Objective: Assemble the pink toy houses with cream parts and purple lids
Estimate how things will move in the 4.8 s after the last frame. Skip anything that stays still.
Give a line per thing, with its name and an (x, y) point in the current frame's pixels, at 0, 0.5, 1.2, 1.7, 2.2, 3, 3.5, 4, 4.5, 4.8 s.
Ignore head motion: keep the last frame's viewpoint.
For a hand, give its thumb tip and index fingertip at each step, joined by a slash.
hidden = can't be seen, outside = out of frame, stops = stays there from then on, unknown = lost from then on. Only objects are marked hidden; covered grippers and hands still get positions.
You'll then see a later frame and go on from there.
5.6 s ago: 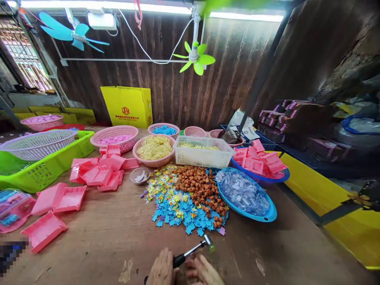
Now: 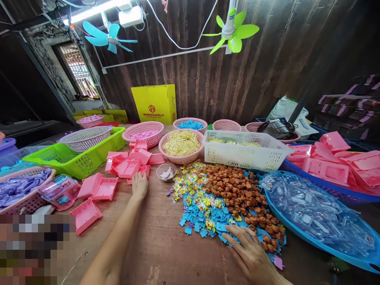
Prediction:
pink toy house half with ribbed interior: (127, 168) (128, 172) (218, 237) (193, 229) (203, 231) (190, 275) (178, 269) outside stops
left hand: (145, 179)/(145, 173) (141, 179)/(137, 173) (212, 238)/(196, 209) (191, 214)/(194, 211) (195, 217)/(208, 216) outside/(206, 254) (195, 284)/(185, 232) outside/(200, 226) unknown
right hand: (233, 244)/(222, 236) (273, 255)/(260, 244) (236, 263)/(231, 236) (342, 171)/(361, 175) unknown

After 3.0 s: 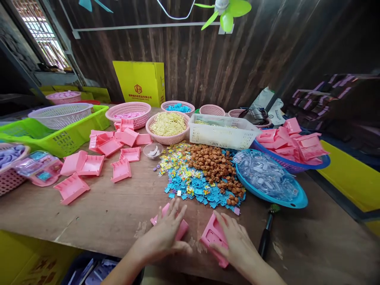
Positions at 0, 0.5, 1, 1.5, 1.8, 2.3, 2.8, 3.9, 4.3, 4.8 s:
pink toy house half with ribbed interior: (172, 222) (162, 221) (187, 226) (187, 224) (188, 223) (189, 224) (193, 223) (201, 222) (204, 221) (207, 221)
pink toy house half with recessed panel: (216, 237) (214, 235) (206, 228) (207, 226) (207, 227) (209, 227) (212, 225) (221, 222) (222, 221) (225, 221)
left hand: (188, 257)/(185, 209) (176, 228)/(170, 195) (187, 230)/(181, 186) unknown
right hand: (214, 238)/(214, 211) (219, 257)/(210, 213) (207, 241)/(207, 192) (210, 245)/(211, 191) (211, 247)/(211, 192) (212, 249)/(212, 193) (218, 244)/(215, 190) (228, 238)/(211, 194) (226, 232)/(212, 193) (226, 226)/(214, 195)

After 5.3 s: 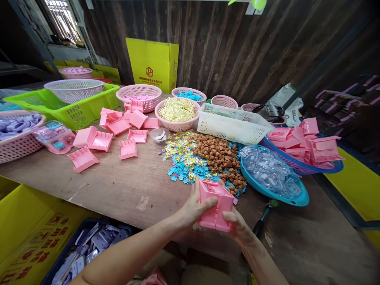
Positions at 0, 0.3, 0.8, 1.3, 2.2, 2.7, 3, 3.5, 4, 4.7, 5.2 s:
small hammer with black handle: (262, 222) (262, 222) (262, 222) (262, 222) (262, 222) (262, 222) (262, 222) (262, 222) (262, 222) (259, 229) (243, 223)
pink toy house half with ribbed interior: (208, 203) (209, 205) (210, 204) (207, 186) (204, 187) (221, 194) (213, 194) (211, 229) (197, 194) (177, 207) (178, 207)
pink toy house half with recessed panel: (224, 207) (225, 207) (227, 208) (220, 197) (203, 213) (219, 218) (207, 221) (203, 244) (190, 214) (181, 198) (182, 197)
left hand: (219, 197)/(203, 176) (221, 199)/(206, 177) (219, 200)/(214, 180) (229, 219)/(202, 182) (192, 209)/(192, 177) (216, 228)/(202, 177) unknown
right hand: (224, 209)/(218, 183) (225, 210)/(215, 185) (225, 210)/(222, 183) (198, 205)/(235, 183) (220, 205)/(215, 180) (240, 223)/(227, 193) (237, 237)/(230, 192) (194, 195)/(188, 192) (201, 225)/(200, 174) (258, 217)/(265, 218) unknown

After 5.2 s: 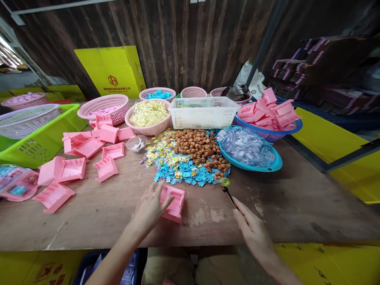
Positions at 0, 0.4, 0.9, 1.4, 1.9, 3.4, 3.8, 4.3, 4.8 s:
small hammer with black handle: (231, 206) (209, 207) (205, 203) (204, 207) (195, 215) (186, 217) (182, 211) (212, 203) (229, 216)
pink toy house half with ribbed interior: (170, 211) (171, 211) (172, 211) (172, 211) (172, 214) (155, 216) (156, 217) (148, 207) (156, 204)
pink toy house half with recessed panel: (172, 200) (173, 200) (174, 200) (174, 200) (174, 203) (158, 206) (158, 208) (160, 206) (171, 201)
left hand: (169, 194)/(164, 181) (167, 197)/(168, 180) (167, 197)/(168, 180) (168, 196)/(169, 181) (168, 198)/(170, 181) (157, 224)/(157, 190) (158, 222)/(157, 193) (149, 228)/(148, 185) (156, 213)/(151, 178)

